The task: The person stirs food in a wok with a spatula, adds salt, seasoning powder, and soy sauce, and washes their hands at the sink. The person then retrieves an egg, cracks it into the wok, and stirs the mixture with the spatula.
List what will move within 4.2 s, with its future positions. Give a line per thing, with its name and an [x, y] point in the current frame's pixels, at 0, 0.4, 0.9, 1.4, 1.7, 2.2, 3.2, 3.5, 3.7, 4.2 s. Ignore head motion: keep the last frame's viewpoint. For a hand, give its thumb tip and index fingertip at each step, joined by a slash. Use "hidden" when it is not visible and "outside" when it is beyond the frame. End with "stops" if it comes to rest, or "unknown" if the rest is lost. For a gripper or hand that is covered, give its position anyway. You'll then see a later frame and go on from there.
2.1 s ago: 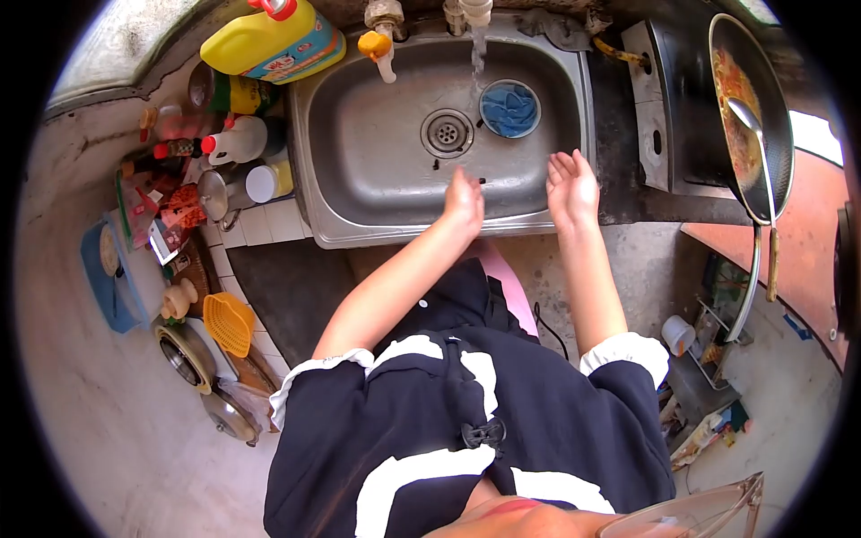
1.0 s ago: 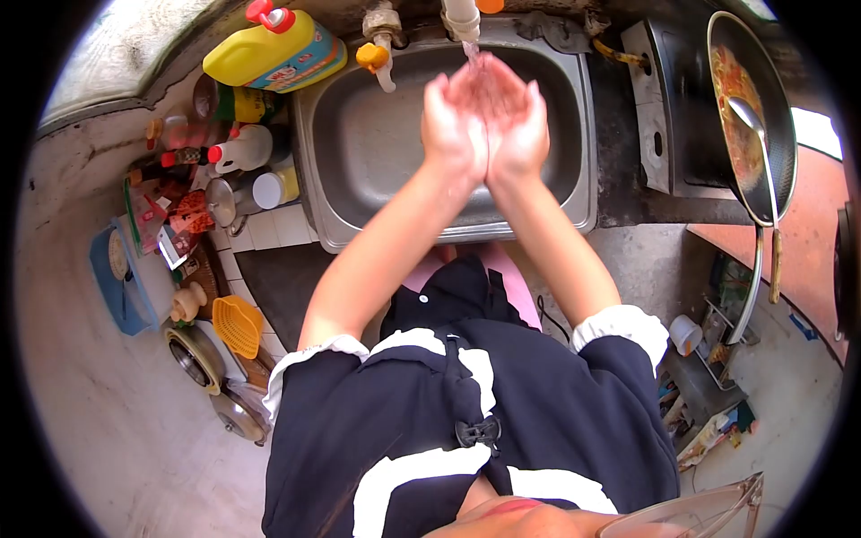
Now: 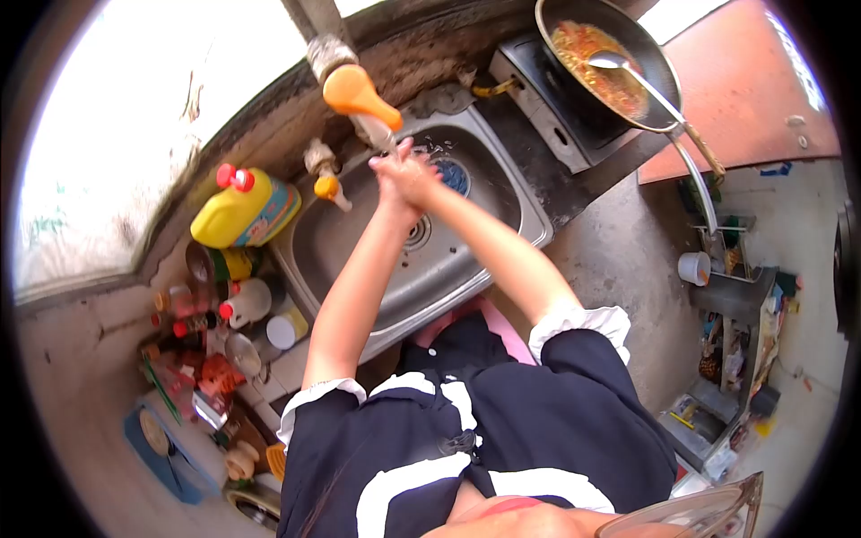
metal spatula with wooden handle: [659, 98] [659, 98] [659, 98] [659, 98] [659, 98] [667, 100] [678, 72] [680, 69] [714, 101] [706, 114]
large orange tap handle: [359, 95] [359, 95] [311, 110] [355, 99] stops
left hand: [392, 139]/[411, 142] [394, 157]/[415, 162] [382, 228]/[389, 235] [443, 323]/[422, 326] [595, 293]/[583, 308] [636, 272]/[631, 276] [655, 240]/[652, 247] [649, 242]/[647, 247] [653, 238]/[652, 244] [672, 232]/[667, 241]
right hand: [377, 161]/[384, 163] [422, 60]/[386, 62] [315, 101]/[314, 106] [557, 301]/[554, 296] [744, 215]/[743, 210] [717, 153]/[724, 151] [729, 109]/[730, 106] [730, 102]/[731, 99] [753, 133]/[754, 128] [728, 156]/[728, 150]

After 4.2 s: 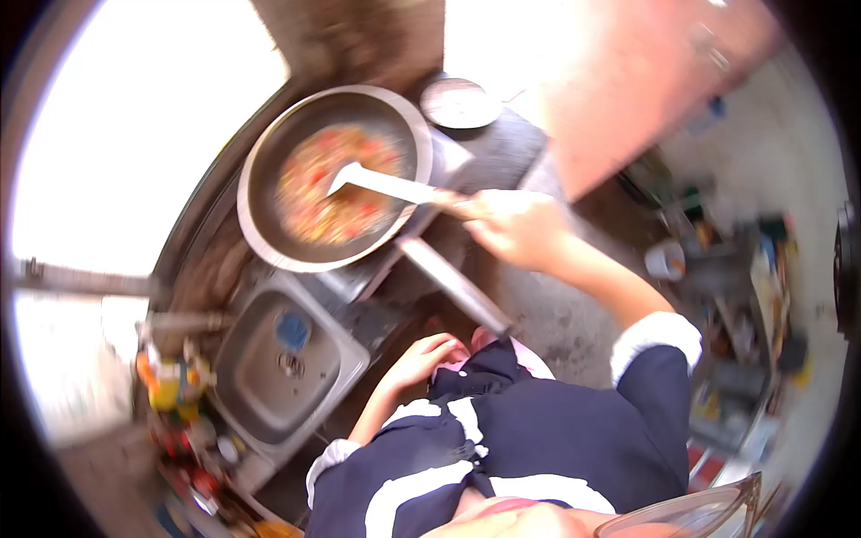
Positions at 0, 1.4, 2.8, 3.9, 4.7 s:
metal spatula with wooden handle: [410, 191] hidden hidden [396, 212] [396, 212]
brown egg: hidden hidden hidden [752, 192] [631, 127]
left hand: [455, 344]/[463, 350] [711, 242]/[708, 247] [698, 249]/[697, 256] [705, 257]/[706, 259] [611, 225]/[617, 225]
right hand: [476, 226]/[484, 212] [715, 254]/[715, 254] [708, 238]/[711, 234] [759, 190]/[746, 184] [643, 129]/[620, 124]

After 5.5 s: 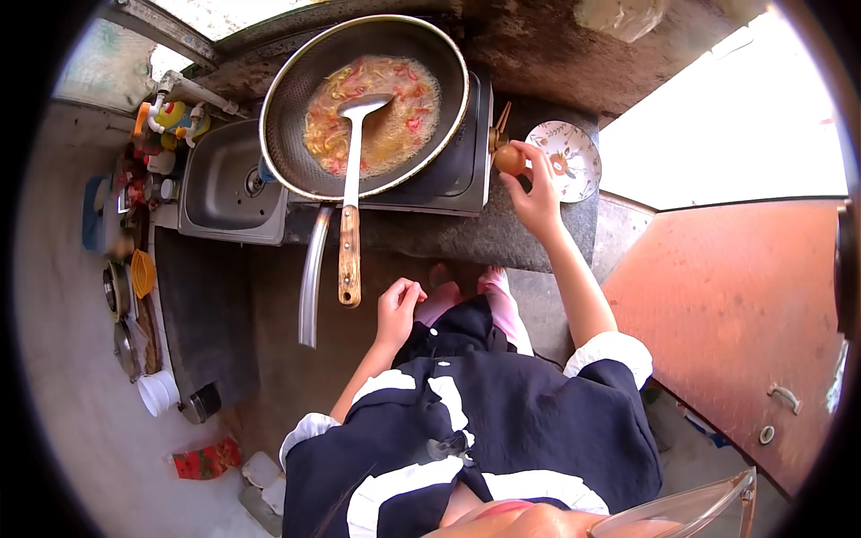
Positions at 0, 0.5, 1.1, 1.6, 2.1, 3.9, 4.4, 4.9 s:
brown egg: [509, 160] [492, 170] [522, 146] [360, 61] [284, 78] hidden [229, 59] [229, 51]
left hand: [416, 285]/[422, 295] [427, 286]/[433, 294] [439, 308]/[445, 315] [301, 133]/[294, 61] [271, 101]/[276, 49] unknown
right hand: [506, 176]/[517, 147] [496, 183]/[503, 152] [518, 164]/[528, 123] [366, 48]/[352, 34] [278, 51]/[288, 59] unknown

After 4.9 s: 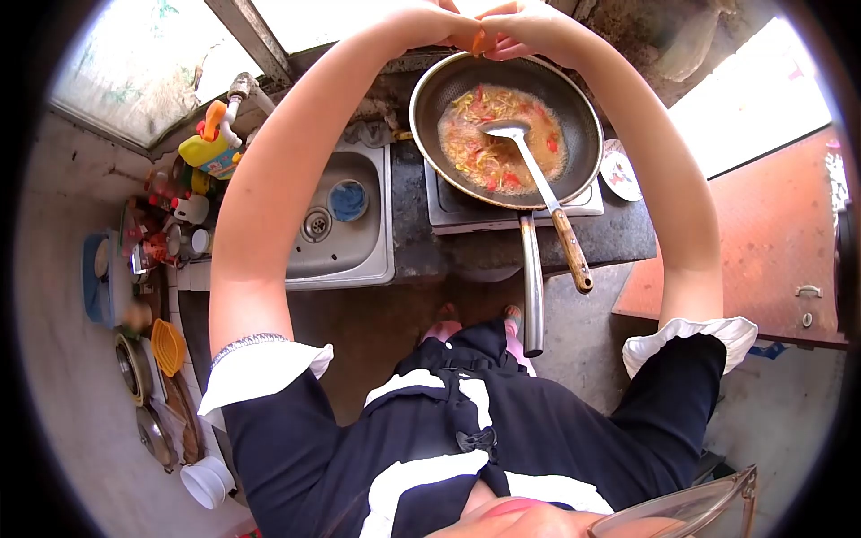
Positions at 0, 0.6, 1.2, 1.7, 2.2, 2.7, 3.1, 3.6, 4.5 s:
metal spatula with wooden handle: [543, 190] [543, 190] [543, 190] [543, 190] [543, 190] [543, 190] [546, 190] [567, 190] [561, 167]
brown egg: [476, 39] [475, 55] [480, 60] [484, 54] [483, 43] [503, 72] [351, 186] [295, 265] [306, 268]
left hand: [492, 31]/[456, 35] [476, 62]/[457, 47] [477, 73]/[471, 52] [468, 63]/[471, 49] [483, 52]/[487, 23] [491, 59]/[508, 63] [338, 168]/[368, 166] [284, 258]/[302, 250] [295, 261]/[314, 253]
right hand: [471, 23]/[472, 34] [473, 65]/[478, 60] [484, 78]/[482, 59] [510, 74]/[505, 53] [538, 77]/[537, 48] [509, 94]/[505, 51] [559, 270]/[591, 247] [627, 254]/[634, 235] [620, 221]/[626, 203]

